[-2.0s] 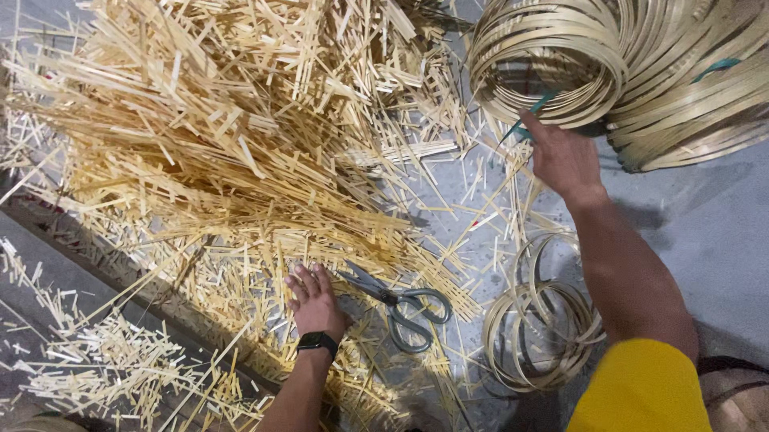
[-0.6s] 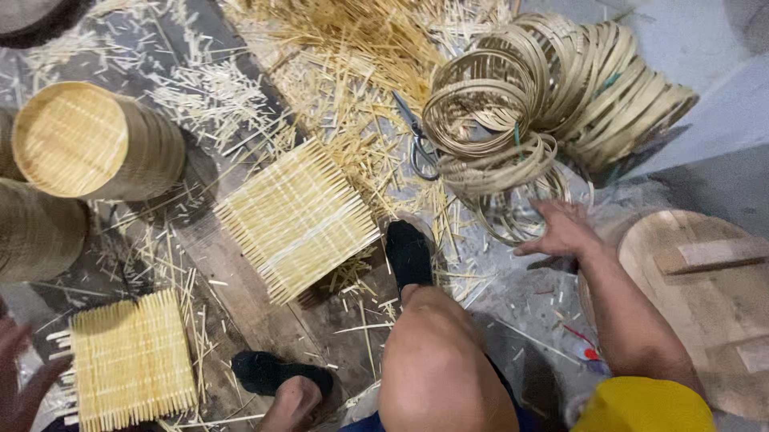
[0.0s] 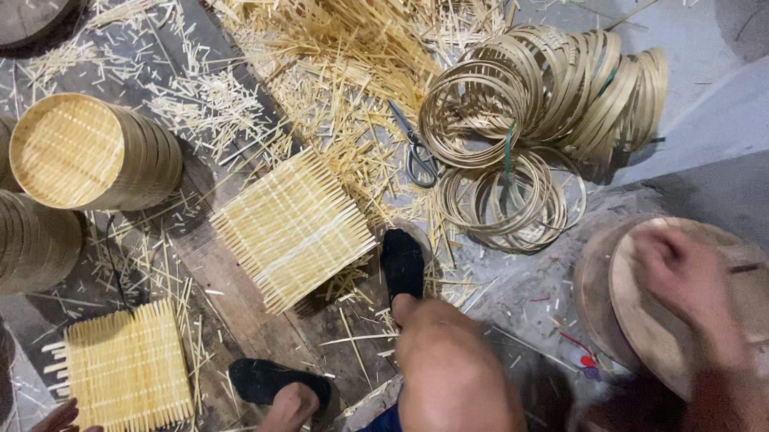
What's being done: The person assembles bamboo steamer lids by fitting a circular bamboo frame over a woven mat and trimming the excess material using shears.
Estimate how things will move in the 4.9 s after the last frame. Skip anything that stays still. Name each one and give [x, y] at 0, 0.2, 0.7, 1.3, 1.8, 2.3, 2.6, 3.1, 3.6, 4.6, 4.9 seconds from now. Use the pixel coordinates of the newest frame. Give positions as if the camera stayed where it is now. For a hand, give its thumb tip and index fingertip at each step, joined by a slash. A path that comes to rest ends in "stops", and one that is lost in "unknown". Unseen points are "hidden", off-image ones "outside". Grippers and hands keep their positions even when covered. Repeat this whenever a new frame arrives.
thin bamboo hoop: hidden hidden hidden [569, 189] [555, 169] [313, 255] [313, 302] [307, 289] [282, 260] [303, 236] [303, 239]
small bunch of bamboo hoops: [493, 196] [493, 196] [493, 196] [570, 179] [568, 187] stops
left hand: [315, 372]/[305, 345] [345, 372]/[338, 347] [336, 383]/[330, 360] [329, 387]/[324, 362] [208, 360]/[202, 317] [257, 212]/[273, 195] [214, 218]/[256, 249] [210, 228]/[249, 242] [194, 228]/[207, 246] [261, 266]/[254, 265] [265, 270]/[255, 267]
right hand: [627, 244]/[627, 235] [533, 178]/[547, 170] [487, 177]/[492, 162] [552, 240]/[547, 236] [496, 189]/[489, 189] [278, 260]/[267, 218] [238, 267]/[219, 252] [265, 243]/[258, 215] [295, 175]/[315, 198] [336, 205]/[337, 195] [331, 203]/[335, 197]

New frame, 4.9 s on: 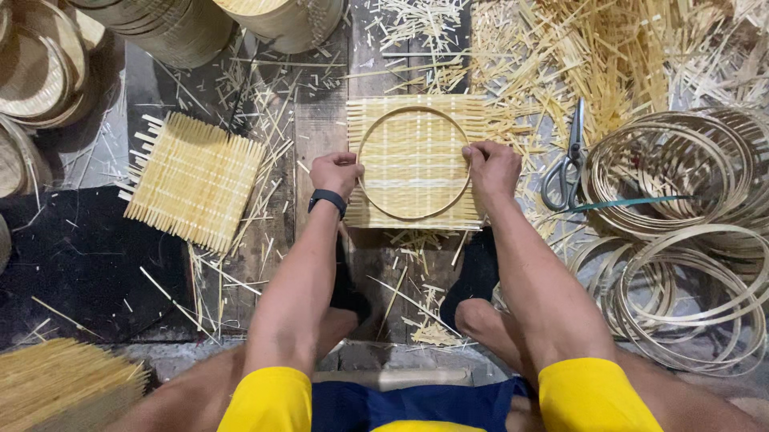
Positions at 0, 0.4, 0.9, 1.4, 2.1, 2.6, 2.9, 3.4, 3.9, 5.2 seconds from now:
large metal shears: [573, 157] [573, 157] [573, 157] [573, 157] [573, 157] [573, 157] [573, 157] [573, 157] [576, 151] [494, 164]
woven bamboo mat: [415, 162] [415, 162] [415, 162] [417, 151] [423, 144] [409, 164] [416, 156] [419, 180] [419, 163] [423, 169]
thin bamboo hoop: [413, 163] [412, 166] [410, 167] [414, 162] [418, 156] [409, 167] [416, 159] [413, 181] [414, 167] [420, 170]
left hand: [360, 168]/[353, 159] [361, 173]/[354, 164] [359, 164]/[354, 162] [411, 114]/[412, 103] [420, 101]/[420, 101] [417, 101]/[413, 105] [425, 124]/[415, 106] [382, 227]/[396, 209] [433, 187]/[388, 140] [438, 194]/[420, 136]
right hand: [467, 149]/[473, 146] [463, 152]/[470, 151] [460, 149]/[467, 150] [381, 213]/[384, 171] [389, 202]/[388, 166] [436, 106]/[437, 130] [477, 109]/[480, 117] [541, 210]/[547, 203] [557, 190]/[584, 176] [493, 183]/[516, 178]

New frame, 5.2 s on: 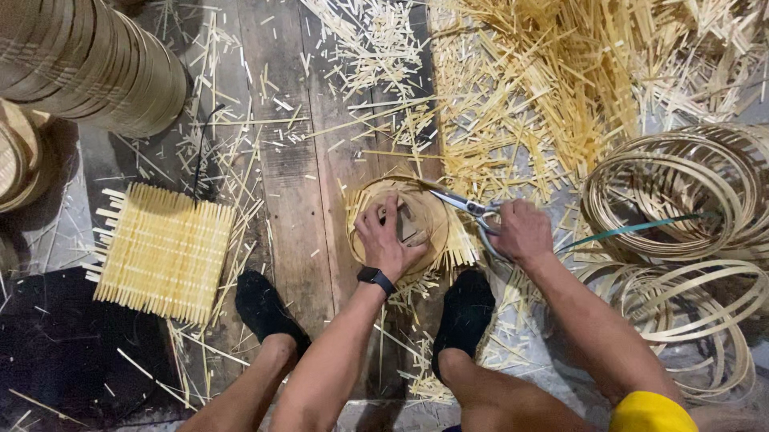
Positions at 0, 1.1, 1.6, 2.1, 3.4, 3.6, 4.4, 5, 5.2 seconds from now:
large metal shears: [477, 211] [480, 200] [487, 222] [465, 204] [449, 200] [473, 204] [470, 201] [457, 200] [461, 202]
woven bamboo mat: [402, 228] [401, 235] [399, 232] [399, 234] [401, 235] [401, 236] [402, 237] [402, 240] [397, 243]
thin bamboo hoop: [400, 228] [401, 235] [399, 232] [399, 234] [403, 235] [401, 238] [402, 237] [402, 240] [397, 243]
round wooden mold with handle: [402, 224] [405, 229] [403, 229] [403, 231] [404, 235] [403, 237] [403, 236] [402, 240] [397, 243]
left hand: [423, 248]/[395, 195] [411, 247]/[390, 194] [437, 235]/[391, 198] [432, 247]/[409, 205] [430, 252]/[404, 204] [423, 261]/[413, 208] [435, 240]/[410, 214] [423, 269]/[429, 230] [419, 266]/[427, 240]
right hand: [479, 227]/[503, 218] [484, 219]/[509, 211] [490, 237]/[520, 225] [478, 214]/[498, 209] [480, 214]/[497, 205] [478, 211]/[495, 203] [479, 214]/[497, 203] [488, 205]/[491, 196] [488, 216]/[493, 204]

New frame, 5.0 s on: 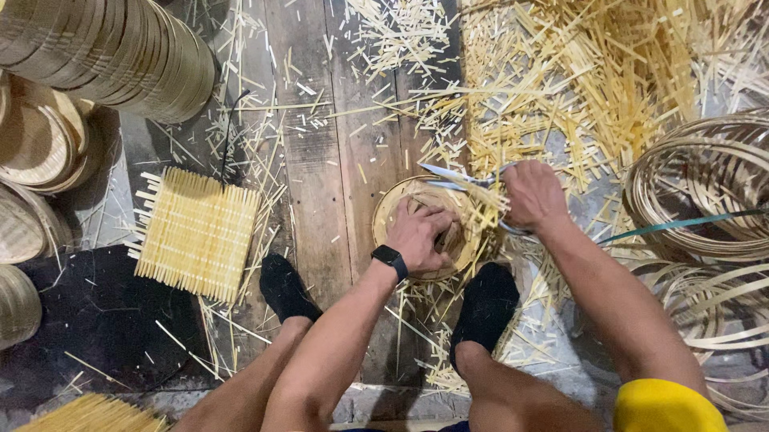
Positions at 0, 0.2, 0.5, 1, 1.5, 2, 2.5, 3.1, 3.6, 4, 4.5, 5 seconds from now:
large metal shears: [483, 187] [488, 189] [474, 191] [569, 158] [572, 164] stops
woven bamboo mat: [424, 228] [419, 231] [417, 231] [426, 236] [436, 239] [430, 241] [437, 223] [425, 206] [436, 234] [428, 215] [434, 201] [388, 216]
thin bamboo hoop: [424, 228] [419, 231] [417, 231] [426, 236] [436, 239] [430, 241] [437, 223] [425, 206] [435, 233] [427, 214] [433, 200] [388, 217]
round wooden mold with handle: [424, 228] [419, 231] [417, 232] [422, 238] [430, 242] [429, 242] [433, 220] [433, 215] [434, 258] [431, 237] [438, 235] [487, 258]
left hand: [444, 259]/[452, 219] [440, 256]/[449, 229] [440, 259]/[449, 246] [402, 185]/[402, 193] [432, 184]/[420, 182] [386, 226]/[382, 223] [401, 256]/[407, 247] [392, 248]/[390, 246] [428, 246]/[427, 221] [408, 229]/[401, 204] [390, 230]/[397, 205] [334, 225]/[340, 223]
right hand: [518, 193]/[523, 183] [518, 205]/[525, 192] [509, 206]/[518, 190] [548, 204]/[584, 180] [470, 220]/[479, 224] [478, 239]/[482, 241] [477, 246]/[475, 249] [476, 234]/[497, 210] [463, 233]/[452, 215] [457, 230]/[498, 202] [458, 244]/[435, 232] [537, 265]/[503, 237]

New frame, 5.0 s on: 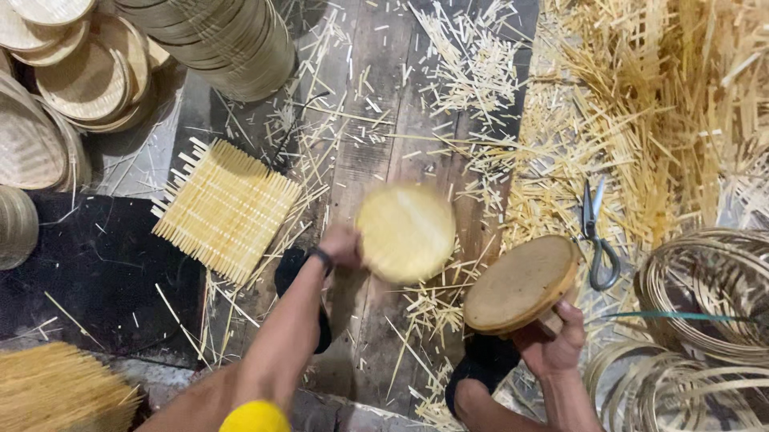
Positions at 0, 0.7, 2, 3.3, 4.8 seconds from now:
woven bamboo mat: [406, 232] outside outside outside hidden
woven bamboo mat: [227, 210] [227, 210] [424, 227] [437, 238] [437, 238]
thin bamboo hoop: [406, 232] outside outside outside hidden
thin bamboo hoop: hidden hidden hidden outside [491, 326]
round wooden mold with handle: [520, 286] [438, 244] hidden hidden hidden
left hand: [359, 225]/[363, 225] [373, 228]/[364, 216] [389, 281]/[402, 274] [381, 215]/[348, 198] [450, 213]/[461, 242]
right hand: [562, 303]/[529, 273] [478, 270]/[475, 262] [525, 262]/[507, 263] [714, 388]/[739, 400] [510, 249]/[520, 232]

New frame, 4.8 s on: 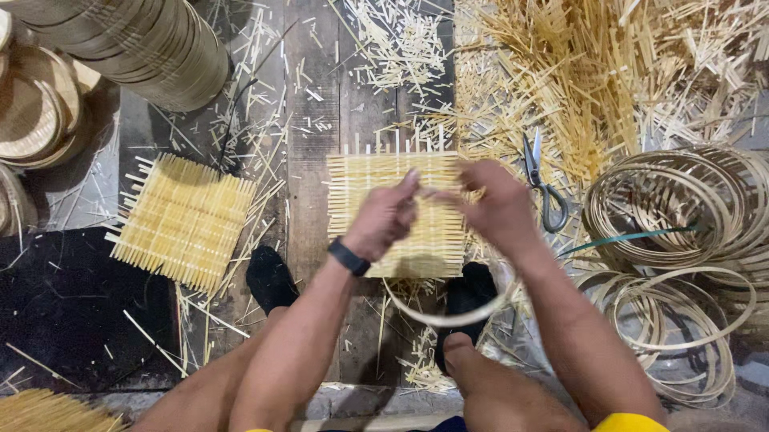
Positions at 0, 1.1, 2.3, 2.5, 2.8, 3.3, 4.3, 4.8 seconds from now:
woven bamboo mat: [395, 214] [395, 214] [395, 214] [395, 214] [395, 214] [396, 209] [394, 226] [419, 189]
thin bamboo hoop: [449, 262] [392, 209] [388, 221] [392, 218] [392, 219] [391, 215] [392, 222] [420, 192]
left hand: [395, 166]/[411, 193] [328, 193]/[327, 192] [340, 220]/[336, 217] [341, 221]/[335, 217] [340, 223]/[336, 218] [384, 176]/[384, 165] [387, 167]/[380, 178] [406, 203]/[403, 179]
right hand: [452, 186]/[459, 171] [455, 191]/[457, 189] [440, 211]/[443, 206] [441, 211]/[445, 207] [441, 211]/[446, 205] [366, 268]/[366, 226] [406, 164]/[406, 180] [577, 217]/[589, 231]

